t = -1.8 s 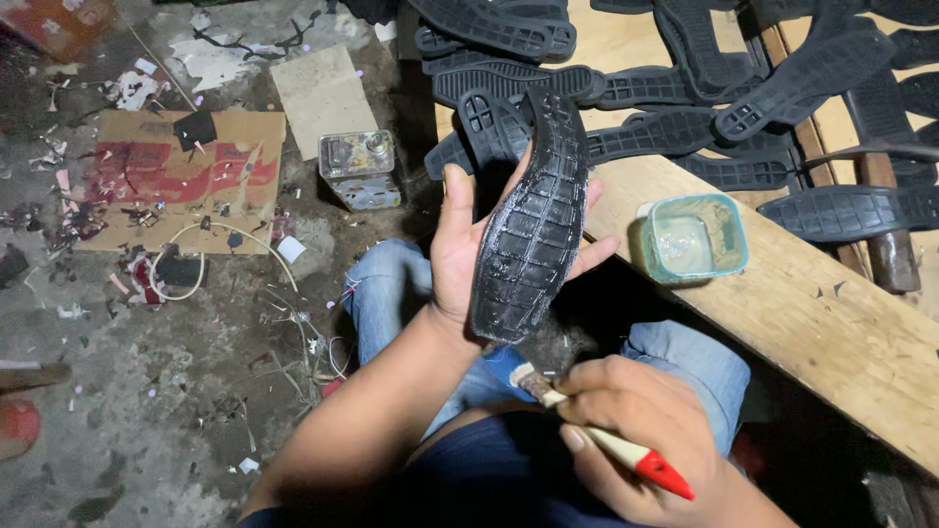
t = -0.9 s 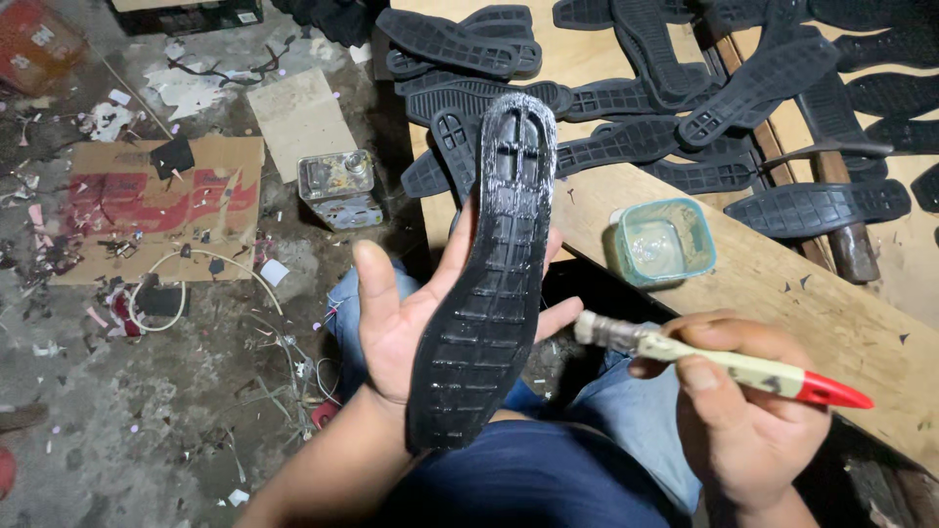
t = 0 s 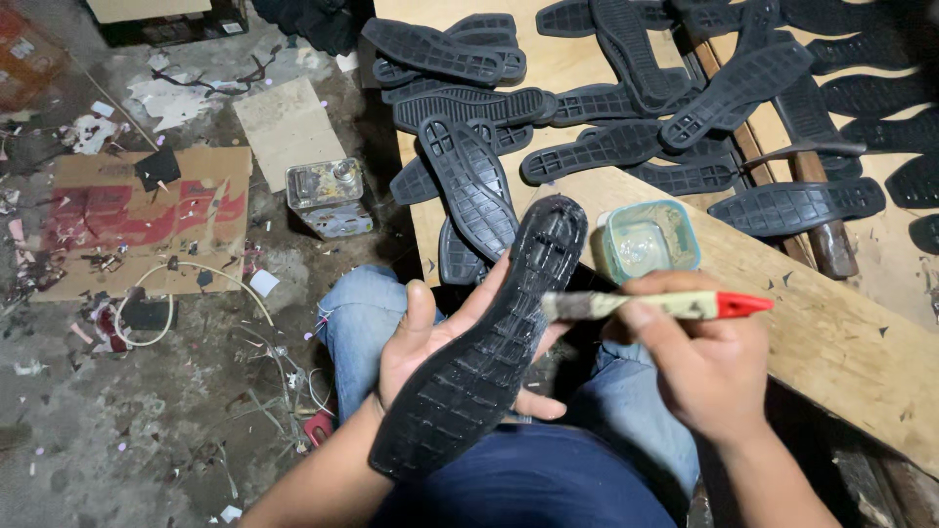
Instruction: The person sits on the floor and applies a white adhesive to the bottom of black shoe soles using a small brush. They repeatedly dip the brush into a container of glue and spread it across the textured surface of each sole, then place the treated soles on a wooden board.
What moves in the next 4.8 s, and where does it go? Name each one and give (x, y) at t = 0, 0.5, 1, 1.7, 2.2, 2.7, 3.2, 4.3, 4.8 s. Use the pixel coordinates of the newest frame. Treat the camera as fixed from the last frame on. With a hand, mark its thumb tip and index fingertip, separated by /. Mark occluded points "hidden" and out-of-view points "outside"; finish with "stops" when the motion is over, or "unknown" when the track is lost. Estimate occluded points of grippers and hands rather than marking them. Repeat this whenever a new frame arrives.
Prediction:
small brush with red-tipped cream handle: (657, 305) (733, 275) (699, 266) (739, 295) (751, 286) stops
black rubber shoe sole: (484, 345) (469, 368) (479, 373) (447, 341) (545, 366) (618, 353) (574, 310) outside outside
left hand: (411, 279)/(524, 252) (414, 315)/(522, 292) (430, 322)/(536, 302) (415, 276)/(497, 272) (496, 276)/(606, 321) (461, 250)/(583, 285) (472, 372)/(506, 312) outside outside
right hand: (640, 311)/(641, 290) (721, 270)/(716, 265) (675, 272)/(674, 251) (725, 290)/(748, 288) (728, 326)/(664, 307) (788, 392)/(736, 305) (780, 316)/(705, 247) unknown

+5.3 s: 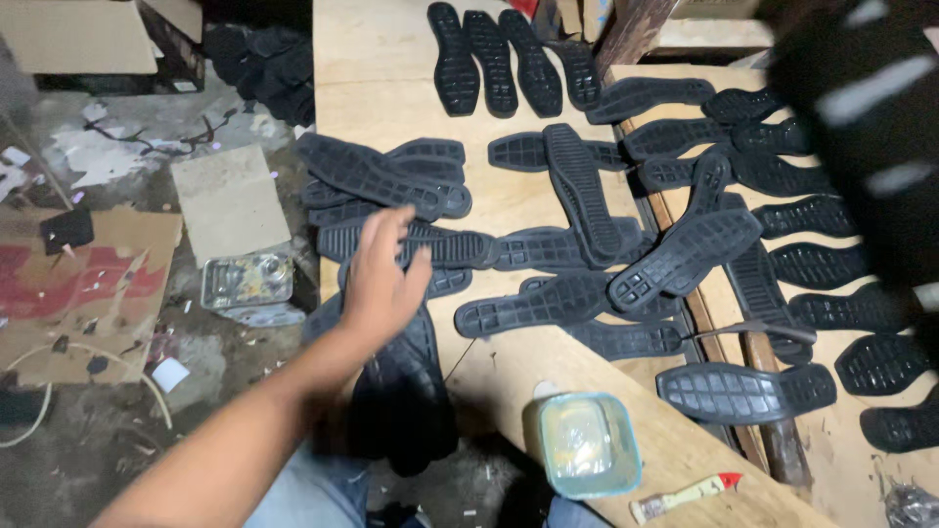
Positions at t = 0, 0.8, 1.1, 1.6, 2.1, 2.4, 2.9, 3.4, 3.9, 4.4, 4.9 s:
small brush with red-tipped cream handle: (685, 496) (682, 491) (693, 478) (582, 441) (658, 502) outside outside outside outside outside outside
black rubber shoe sole: (396, 374) (387, 352) (329, 480) outside outside outside outside outside outside outside outside
left hand: (426, 253)/(410, 208) (389, 330)/(361, 313) (318, 401)/(320, 362) (282, 515)/(355, 469) (265, 504)/(368, 473) (314, 512)/(406, 448) outside/(479, 446) outside/(486, 451) (407, 482)/(477, 429) (401, 466)/(476, 420) (405, 436)/(491, 437)

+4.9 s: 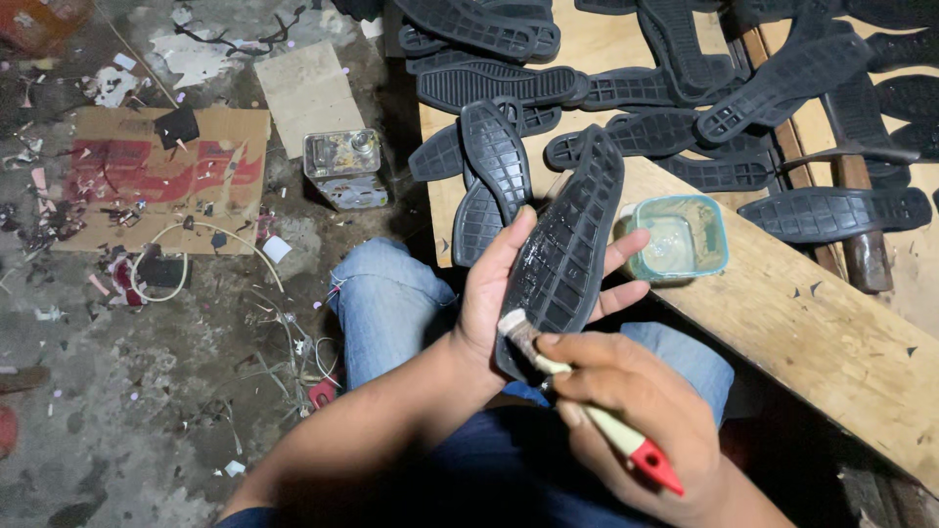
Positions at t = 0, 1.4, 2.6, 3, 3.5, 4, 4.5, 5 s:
small brush with red-tipped cream handle: (590, 403) (760, 269) (668, 396) (657, 375) (605, 417) (736, 388) (648, 431) (738, 311)
black rubber shoe sole: (563, 252) (502, 267) (539, 252) (546, 240) (551, 246) (522, 290) (522, 310) (521, 327)
left hand: (521, 206)/(600, 198) (454, 220)/(544, 211) (498, 216)/(558, 171) (500, 205)/(557, 156) (507, 201)/(571, 170) (452, 211)/(566, 177) (484, 245)/(560, 207) (487, 270)/(566, 229)
right hand: (573, 416)/(572, 395) (728, 279)/(741, 263) (628, 408)/(629, 380) (621, 391)/(629, 367) (591, 430)/(588, 405) (704, 394)/(710, 371) (607, 421)/(612, 395) (694, 311)/(708, 293)

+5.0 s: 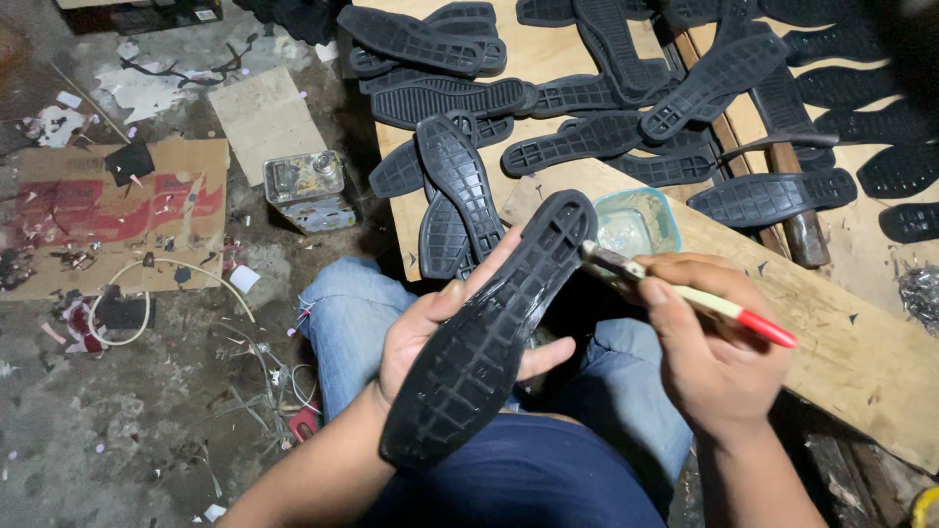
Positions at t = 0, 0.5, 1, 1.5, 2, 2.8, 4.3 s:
small brush with red-tipped cream handle: (687, 293) (591, 367) (708, 245) (667, 227) (696, 319) (691, 321) (642, 230)
black rubber shoe sole: (489, 330) (473, 337) (444, 349) (436, 354) (458, 364) (458, 365) (442, 335)
left hand: (449, 277)/(523, 231) (451, 277)/(518, 242) (425, 283)/(504, 258) (418, 292)/(494, 258) (449, 309)/(521, 271) (450, 316)/(524, 278) (401, 268)/(479, 250)
right hand: (649, 298)/(659, 279) (576, 359)/(583, 335) (675, 255)/(687, 241) (642, 239)/(655, 224) (670, 331)/(681, 306) (660, 325)/(678, 298) (627, 236)/(644, 224)

